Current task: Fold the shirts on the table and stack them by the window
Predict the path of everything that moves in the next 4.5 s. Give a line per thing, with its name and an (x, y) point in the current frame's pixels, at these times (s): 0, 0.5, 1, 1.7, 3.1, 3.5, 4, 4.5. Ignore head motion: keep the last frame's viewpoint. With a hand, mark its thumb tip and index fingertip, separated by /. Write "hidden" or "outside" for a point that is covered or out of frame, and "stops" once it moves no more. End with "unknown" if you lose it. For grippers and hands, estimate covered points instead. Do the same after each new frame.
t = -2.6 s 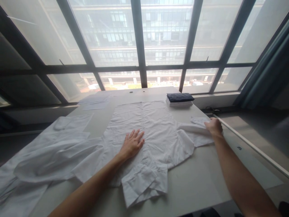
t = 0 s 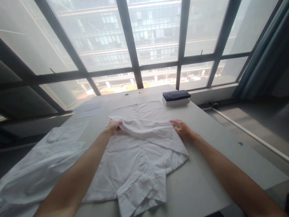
left hand: (121, 119)/(121, 117) (119, 112)/(115, 108) (180, 156)/(183, 153) (181, 149)/(180, 150) (172, 134)/(173, 126) (172, 134)/(173, 127) (175, 137)/(177, 130) (186, 165)/(191, 147)
right hand: (173, 127)/(170, 122) (174, 125)/(170, 121) (174, 123)/(171, 120) (172, 121)/(172, 118) (185, 174)/(180, 152) (182, 118)/(174, 120) (182, 114)/(174, 115) (181, 113)/(173, 115)

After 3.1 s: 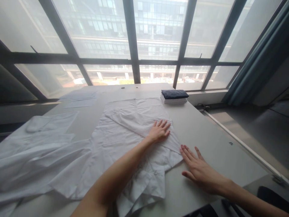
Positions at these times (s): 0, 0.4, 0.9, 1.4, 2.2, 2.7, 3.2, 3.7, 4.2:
left hand: (170, 131)/(170, 124) (170, 132)/(171, 124) (173, 134)/(175, 127) (184, 161)/(189, 144) (176, 140)/(175, 129) (143, 121)/(143, 116) (128, 113)/(125, 109) (173, 142)/(174, 132) (180, 161)/(183, 145)
right hand: (182, 169)/(177, 149) (181, 116)/(173, 118) (180, 112)/(172, 113) (179, 112)/(172, 113) (180, 112)/(173, 111) (176, 114)/(169, 114) (176, 114)/(170, 114) (179, 113)/(173, 112) (185, 112)/(179, 110)

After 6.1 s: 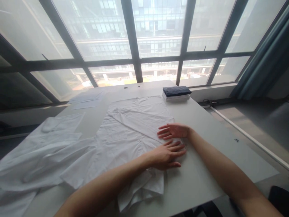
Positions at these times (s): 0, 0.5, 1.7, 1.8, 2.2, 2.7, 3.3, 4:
left hand: (181, 168)/(188, 153) (181, 169)/(187, 153) (181, 168)/(189, 153) (181, 168)/(188, 153) (176, 147)/(179, 138) (168, 139)/(167, 131) (167, 139)/(167, 131) (131, 118)/(127, 115)
right hand: (168, 121)/(161, 128) (174, 116)/(166, 123) (173, 115)/(172, 113) (174, 115)/(171, 114) stops

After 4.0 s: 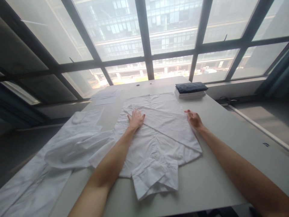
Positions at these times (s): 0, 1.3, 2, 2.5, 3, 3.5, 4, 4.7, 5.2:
white long-sleeved shirt: (155, 133) (155, 133) (155, 133) (155, 133) (155, 133) (155, 133) (155, 133) (151, 138) (143, 143)
left hand: (144, 114)/(140, 111) (155, 119)/(154, 113) (155, 119)/(154, 114) unknown
right hand: (188, 110)/(184, 112) (191, 106)/(184, 107) (199, 108)/(193, 107) (185, 113)/(181, 111) (179, 119)/(173, 117) (177, 121)/(171, 121) (170, 126)/(165, 118) (166, 125)/(162, 118) (133, 114)/(129, 111)

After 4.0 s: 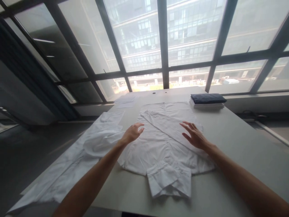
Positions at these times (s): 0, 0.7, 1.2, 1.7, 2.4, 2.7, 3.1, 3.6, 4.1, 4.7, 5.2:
white long-sleeved shirt: (167, 139) (164, 142) (159, 144) (162, 143) (163, 142) (159, 142) (158, 143) (161, 141) (160, 142) (163, 141) (164, 139)
left hand: (142, 128)/(144, 125) (106, 136)/(103, 136) (133, 111)/(135, 107) (170, 156)/(177, 152) (125, 129)/(127, 125) (126, 130)/(128, 124) (131, 133)/(135, 131) (137, 131)/(139, 125) (132, 132)/(137, 127) (143, 154)/(146, 144) (135, 131)/(137, 128)
right hand: (184, 133)/(180, 125) (180, 131)/(177, 124) (154, 118)/(150, 115) (172, 124)/(176, 117) (171, 129)/(171, 130) (185, 104)/(186, 104) (192, 105)/(194, 105) (184, 106)/(186, 105) (186, 112)/(186, 108) (184, 110)/(188, 105) (185, 113)/(190, 109)

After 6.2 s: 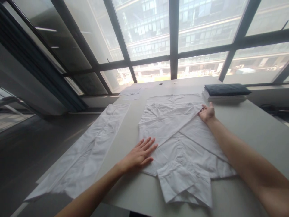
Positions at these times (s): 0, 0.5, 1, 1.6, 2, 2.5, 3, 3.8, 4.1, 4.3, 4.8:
right hand: (212, 102)/(202, 102) (186, 112)/(186, 107) (183, 114)/(186, 109) (180, 112)/(182, 106) (175, 108)/(166, 111) (199, 103)/(191, 102) (194, 104)/(186, 104) (193, 103)/(189, 104) (185, 103)/(182, 102) (166, 111)/(159, 114) (198, 102)/(191, 104)

